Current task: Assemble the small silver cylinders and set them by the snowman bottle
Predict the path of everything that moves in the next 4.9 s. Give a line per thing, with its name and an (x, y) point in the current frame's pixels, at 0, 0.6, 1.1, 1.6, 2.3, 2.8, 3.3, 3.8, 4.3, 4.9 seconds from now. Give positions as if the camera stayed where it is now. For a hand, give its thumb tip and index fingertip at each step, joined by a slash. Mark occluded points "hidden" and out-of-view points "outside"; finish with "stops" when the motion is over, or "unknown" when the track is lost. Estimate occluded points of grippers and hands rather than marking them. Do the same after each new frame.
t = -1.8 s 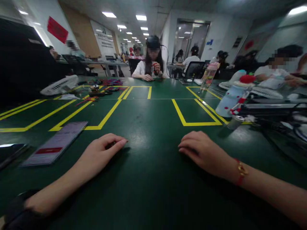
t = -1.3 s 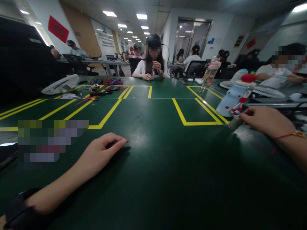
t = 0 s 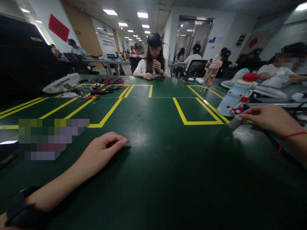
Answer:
small silver cylindrical motor: (235, 122) (234, 121) (169, 160) (171, 159) (198, 134) (218, 128) (234, 125) stops
left hand: (129, 140)/(128, 143) (129, 141)/(129, 144) (129, 142)/(129, 143) (172, 151)/(174, 153) (159, 155)/(158, 148) (127, 139)/(126, 142) (127, 143)/(127, 144) stops
right hand: (240, 116)/(245, 116) (233, 122)/(236, 115) (175, 173)/(164, 152) (174, 174)/(167, 150) (197, 140)/(198, 129) (214, 122)/(222, 110) (190, 149)/(180, 148) (236, 117)/(239, 117) (236, 118)/(240, 118) (236, 117)/(242, 118)

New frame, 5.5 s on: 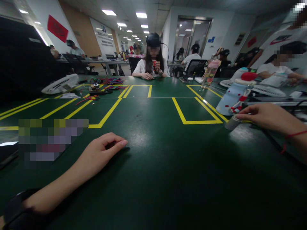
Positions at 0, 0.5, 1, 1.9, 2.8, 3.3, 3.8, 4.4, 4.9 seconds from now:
small silver cylindrical motor: (232, 123) (232, 123) (180, 146) (176, 156) (231, 122) stops
left hand: (127, 143)/(126, 145) (128, 142)/(126, 145) (127, 143)/(127, 144) (165, 155)/(166, 155) (127, 137)/(126, 141) stops
right hand: (235, 117)/(240, 117) (234, 124)/(238, 119) (188, 149)/(182, 136) (176, 168)/(170, 151) (220, 124)/(231, 112) (184, 154)/(174, 157) (236, 114)/(240, 115) stops

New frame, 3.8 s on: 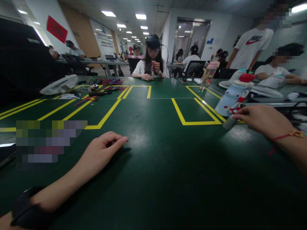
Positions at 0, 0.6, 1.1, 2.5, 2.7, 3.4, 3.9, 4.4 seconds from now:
small silver cylindrical motor: (230, 123) (230, 123) (230, 123) (169, 156) (169, 157) (218, 122) (230, 124) (230, 124)
tiny metal ring: hidden hidden hidden (168, 151) (168, 154) (165, 163) (165, 163) hidden
left hand: (127, 139)/(125, 144) (128, 139)/(126, 144) (127, 140)/(125, 144) (160, 152)/(164, 146) (169, 148)/(170, 149) (151, 150)/(153, 145) (130, 142)/(130, 143) (131, 144)/(131, 145)
right hand: (234, 115)/(238, 116) (232, 114)/(237, 116) (233, 115)/(237, 116) (171, 170)/(171, 144) (172, 169)/(172, 147) (210, 127)/(216, 119) (191, 141)/(186, 127) (220, 117)/(221, 118)

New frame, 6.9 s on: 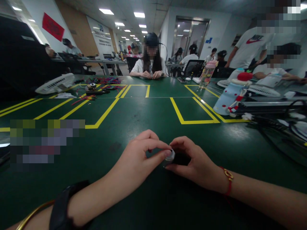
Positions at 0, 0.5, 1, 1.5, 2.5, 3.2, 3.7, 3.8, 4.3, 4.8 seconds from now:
small silver cylindrical motor: (169, 157) (174, 156) (228, 121) (227, 124) (227, 124) (227, 124) (227, 124) (227, 124) (225, 123) (169, 157)
tiny metal ring: (168, 153) (164, 162) (163, 162) hidden hidden hidden hidden hidden hidden hidden
left hand: (169, 152)/(173, 151) (165, 163)/(166, 160) (126, 138)/(126, 137) (128, 140)/(129, 139) (128, 140)/(128, 141) stops
right hand: (170, 171)/(169, 148) (175, 165)/(173, 147) (218, 123)/(227, 115) (187, 147)/(178, 147) (230, 119)/(234, 113) (229, 119)/(233, 114) (230, 118)/(229, 111) (231, 118)/(229, 111) (231, 123)/(229, 117) (179, 162)/(170, 149)

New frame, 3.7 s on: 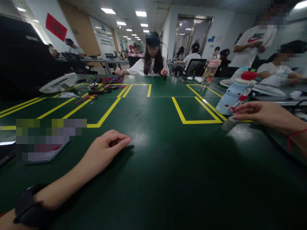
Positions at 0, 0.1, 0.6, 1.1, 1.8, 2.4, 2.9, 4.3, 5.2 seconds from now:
small silver cylindrical motor: (230, 124) (230, 124) (228, 123) (171, 157) (174, 158) (224, 119) (228, 122) stops
tiny metal ring: hidden hidden hidden hidden (164, 147) (164, 162) hidden hidden hidden
left hand: (131, 140)/(130, 141) (131, 140)/(130, 141) (131, 140)/(130, 141) (131, 140)/(131, 141) (164, 151)/(166, 149) (139, 143)/(141, 139) (134, 144)/(135, 141) (133, 142)/(134, 145) (133, 142)/(134, 145)
right hand: (233, 118)/(233, 111) (234, 118)/(232, 111) (234, 124)/(232, 118) (181, 163)/(172, 150) (175, 171)/(167, 149) (215, 124)/(222, 118) (171, 168)/(161, 161) (229, 118)/(232, 116) (228, 125)/(232, 116)

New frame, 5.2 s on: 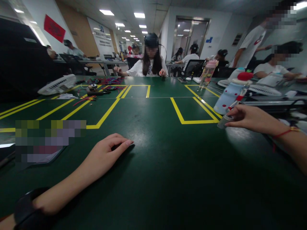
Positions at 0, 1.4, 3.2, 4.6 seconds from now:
small silver cylindrical motor: (224, 121) (178, 154) (225, 122) (167, 156)
tiny metal ring: hidden (164, 163) hidden (167, 152)
left hand: (132, 142)/(133, 146) (163, 164)/(166, 161) (128, 136)/(128, 139) (160, 154)/(165, 148)
right hand: (226, 125)/(229, 116) (178, 161)/(177, 144) unknown

